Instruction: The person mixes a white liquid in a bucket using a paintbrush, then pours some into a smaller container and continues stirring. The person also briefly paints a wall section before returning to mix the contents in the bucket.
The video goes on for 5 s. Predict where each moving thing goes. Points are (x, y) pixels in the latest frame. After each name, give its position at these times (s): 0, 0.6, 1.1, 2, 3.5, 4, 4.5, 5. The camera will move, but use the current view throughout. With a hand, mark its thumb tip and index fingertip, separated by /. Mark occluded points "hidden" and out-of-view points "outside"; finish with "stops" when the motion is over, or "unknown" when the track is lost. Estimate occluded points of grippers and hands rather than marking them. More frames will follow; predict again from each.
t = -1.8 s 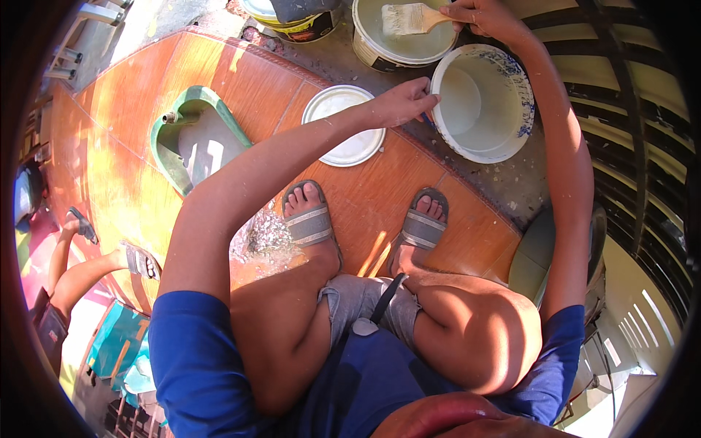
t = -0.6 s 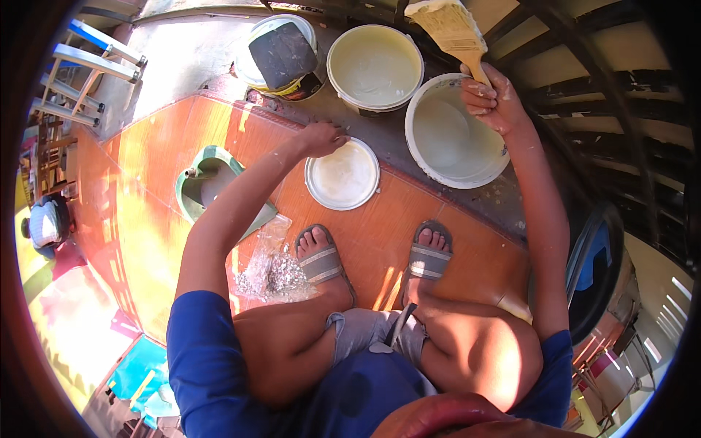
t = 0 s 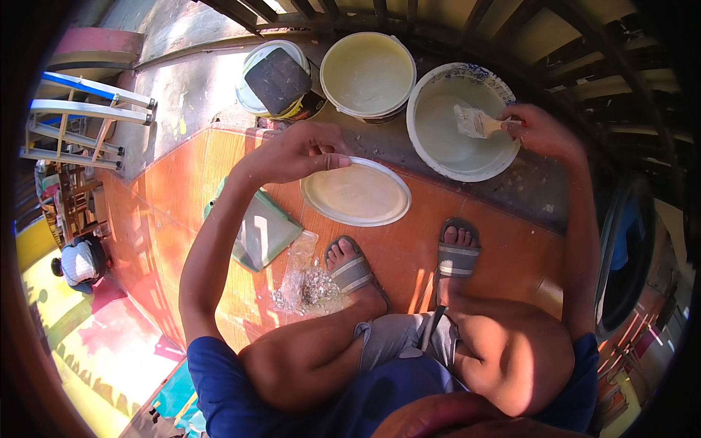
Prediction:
wooden-handled paintbrush: (482, 124) (464, 121) (465, 114) (443, 130) (454, 112) (455, 116) (448, 127) (450, 121)
round white bucket lid: (356, 191) (348, 64) (364, 66) (368, 71) (368, 82) (368, 83) (366, 102) (366, 102)
left hand: (350, 163)/(343, 158) (329, 100)/(331, 85) (364, 105)/(363, 95) (373, 111)/(373, 100) (382, 113)/(373, 108) (382, 113)/(377, 105) (390, 164)/(394, 153) (394, 198)/(405, 193)
right hand: (505, 127)/(505, 126) (478, 122)/(476, 121) (478, 114)/(477, 115) (464, 138)/(463, 140) (462, 110)/(458, 113) (470, 123)/(470, 120) (461, 125)/(465, 130) (466, 119)/(468, 118)

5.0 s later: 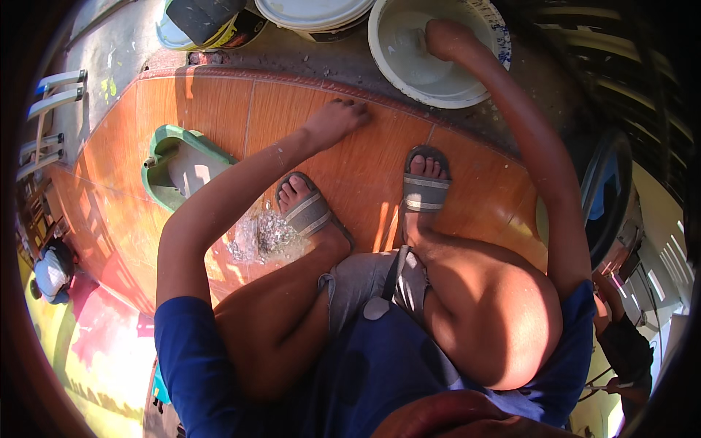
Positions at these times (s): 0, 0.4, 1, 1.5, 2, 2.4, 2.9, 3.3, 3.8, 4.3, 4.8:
wooden-handled paintbrush: (417, 41) (422, 31) (418, 45) (473, 41) (483, 63) (490, 70) (511, 100) (515, 67) (492, 72) (536, 98) (533, 64)
left hand: (350, 125)/(362, 118) (338, 86)/(346, 80) (365, 30)/(375, 39) (367, 26)/(376, 38) (372, 24)/(382, 41) (375, 25)/(383, 40) stops
right hand: (437, 39)/(439, 39) (435, 34)/(433, 26) (439, 46)/(434, 43) (510, 65)/(503, 51) (510, 96)/(508, 73) (514, 105)/(511, 84) (538, 135)/(533, 114) (549, 95)/(540, 76) (524, 82)/(513, 68) (565, 116)/(555, 99) (553, 92)/(553, 67)

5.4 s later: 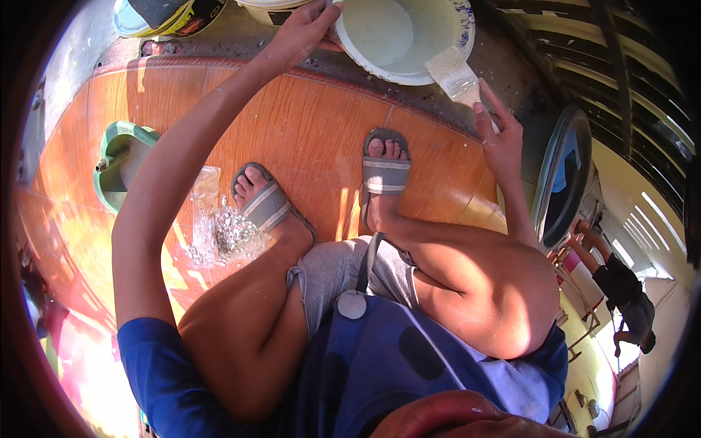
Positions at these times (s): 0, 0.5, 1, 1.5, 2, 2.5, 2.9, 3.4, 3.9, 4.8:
wooden-handled paintbrush: (458, 80) (462, 36) (458, 46) (435, 35) (422, 50) (404, 51) (403, 55) (435, 62) (380, 51) (369, 46)
right hand: (479, 107)/(483, 83) (477, 28)/(474, 15) (462, 31)/(473, 31) (448, 24)/(452, 25) (432, 43)/(451, 44) (419, 36)/(423, 31) (416, 43)/(421, 38) (447, 46)/(477, 53) (389, 48)/(403, 47) (397, 11)/(401, 12)

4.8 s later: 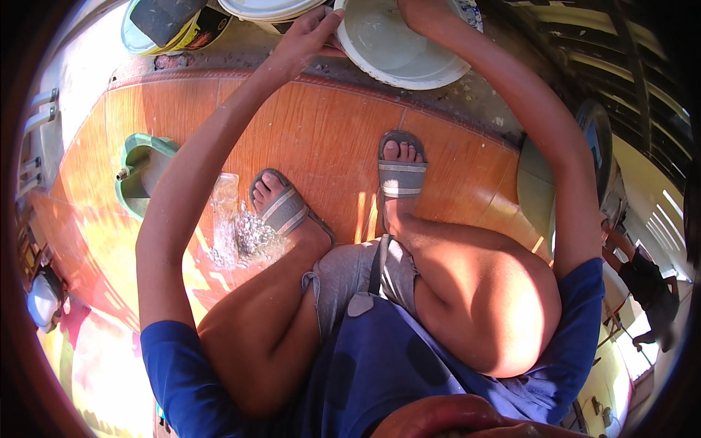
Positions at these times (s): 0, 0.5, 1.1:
wooden-handled paintbrush: (378, 49) (371, 47) (410, 36)
right hand: (404, 11)/(409, 12) (378, 45)/(383, 41) (417, 29)/(420, 25)

